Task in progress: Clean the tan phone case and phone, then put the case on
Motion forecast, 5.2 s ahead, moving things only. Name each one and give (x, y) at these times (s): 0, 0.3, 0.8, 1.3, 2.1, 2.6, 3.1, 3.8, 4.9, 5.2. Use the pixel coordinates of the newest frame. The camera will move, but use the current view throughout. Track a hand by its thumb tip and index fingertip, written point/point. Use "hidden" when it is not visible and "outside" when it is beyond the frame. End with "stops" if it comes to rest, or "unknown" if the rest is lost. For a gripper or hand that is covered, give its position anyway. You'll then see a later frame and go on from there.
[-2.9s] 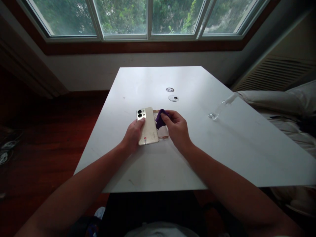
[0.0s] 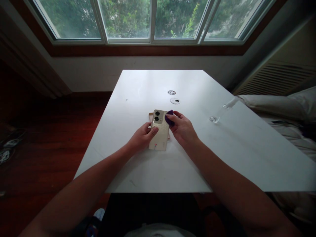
cream smartphone: (159, 130) (161, 127) (151, 118) (156, 118) (156, 128) (157, 125) (158, 125) (155, 125) (149, 123) (149, 125)
purple cleaning cloth: (169, 118) (172, 116) (154, 131) (159, 129) (166, 123) (168, 123) (170, 120) (166, 119) (149, 126) (149, 127)
left hand: (160, 128)/(159, 127) (158, 128)/(157, 130) (142, 118)/(145, 121) (149, 120)/(150, 119) (158, 132)/(150, 113) (157, 139)/(162, 122) (157, 138)/(161, 124) (157, 137)/(159, 121) (144, 119)/(155, 119) (145, 120)/(153, 120)
right hand: (168, 115)/(174, 111) (171, 112)/(175, 110) (153, 131)/(154, 122) (156, 127)/(160, 119) (164, 119)/(166, 116) (166, 118)/(168, 115) (170, 114)/(171, 113) (167, 114)/(167, 111) (151, 136)/(149, 128) (153, 135)/(147, 130)

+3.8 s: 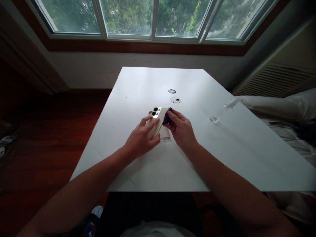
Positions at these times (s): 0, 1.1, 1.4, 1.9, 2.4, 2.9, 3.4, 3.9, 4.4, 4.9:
cream smartphone: (156, 123) (150, 122) (150, 123) (150, 125) (152, 125) (152, 127) (156, 131) (151, 126) stops
purple cleaning cloth: (167, 118) (150, 124) (150, 125) (155, 124) (150, 130) (161, 121) (162, 117) (158, 122) (157, 122) (151, 133)
left hand: (158, 136)/(160, 119) (145, 117)/(156, 118) (145, 118)/(154, 118) (147, 121)/(157, 120) (147, 121)/(156, 125) (151, 122)/(159, 122) (156, 125)/(162, 124) (149, 120)/(159, 122) (147, 120)/(157, 119) (146, 119)/(154, 122)
right hand: (169, 113)/(169, 109) (152, 135)/(150, 126) (154, 133)/(148, 128) (157, 126)/(153, 122) (152, 135)/(148, 125) (161, 122)/(159, 118) (162, 120)/(161, 114) (159, 124)/(157, 119) (160, 125)/(155, 121) (158, 138)/(149, 136)

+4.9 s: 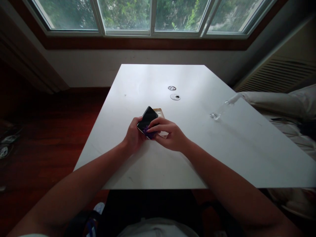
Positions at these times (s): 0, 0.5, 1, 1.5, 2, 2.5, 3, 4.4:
cream smartphone: (148, 122) (148, 123) (149, 124) (150, 124) (152, 125) (156, 126) (151, 124) (154, 127)
purple cleaning cloth: (149, 131) (153, 128) (150, 124) (154, 131) (160, 120) (163, 114) (151, 120) (157, 118)
left hand: (144, 118)/(152, 121) (144, 118)/(154, 119) (145, 118)/(155, 120) (147, 119)/(155, 123) (149, 120)/(157, 119) (155, 124)/(162, 121) (148, 120)/(156, 120) (153, 122)/(160, 121)
right hand: (156, 136)/(147, 135) (160, 128)/(152, 131) (158, 128)/(148, 126) (160, 131)/(153, 136) (167, 120)/(158, 118) (166, 112)/(166, 110) (154, 127)/(150, 120) (156, 124)/(154, 117)

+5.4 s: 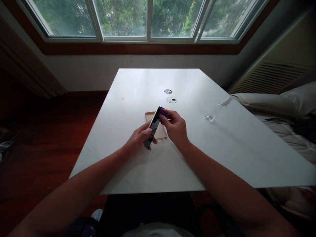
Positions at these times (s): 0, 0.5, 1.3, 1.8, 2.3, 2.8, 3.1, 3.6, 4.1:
cream smartphone: (153, 128) (149, 123) (143, 118) (149, 118) (156, 124) (161, 122) (157, 121) (152, 121) (151, 121)
purple cleaning cloth: (162, 114) (153, 120) (146, 131) (154, 122) (168, 117) (171, 103) (178, 102) (149, 121) (147, 122)
left hand: (153, 128)/(158, 120) (149, 125)/(152, 115) (139, 118)/(146, 112) (149, 127)/(149, 113) (158, 141)/(161, 118) (157, 141)/(162, 123) (153, 137)/(158, 122) (149, 133)/(146, 123) (148, 133)/(144, 125)
right hand: (161, 116)/(162, 110) (152, 128)/(153, 121) (147, 139)/(144, 132) (153, 126)/(151, 119) (159, 119)/(161, 113) (176, 105)/(165, 103) (182, 102)/(177, 97) (154, 125)/(149, 121) (151, 128)/(145, 124)

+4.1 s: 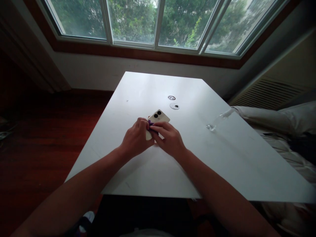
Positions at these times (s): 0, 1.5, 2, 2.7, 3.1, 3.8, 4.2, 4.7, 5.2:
cream smartphone: (156, 125) (153, 130) stops
right hand: (155, 132)/(150, 127) (159, 129)/(155, 124) (160, 126)/(158, 122) (160, 127)/(158, 122) (157, 130)/(153, 126) (158, 129)/(155, 124) (153, 135)/(149, 130) (155, 132)/(151, 127) (156, 131)/(153, 126)

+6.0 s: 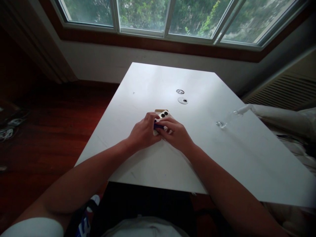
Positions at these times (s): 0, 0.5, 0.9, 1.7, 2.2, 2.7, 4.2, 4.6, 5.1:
purple cleaning cloth: (159, 126) (159, 128) (164, 117) (160, 122) (162, 118) (163, 117) (159, 122) (164, 118) (160, 123)
right hand: (160, 128)/(156, 124) (159, 130)/(155, 125) (167, 121)/(165, 116) (162, 125)/(160, 120) (164, 122)/(162, 117) (166, 121)/(164, 116) (161, 126)/(158, 121) (166, 121)/(164, 116) (162, 126)/(158, 121)

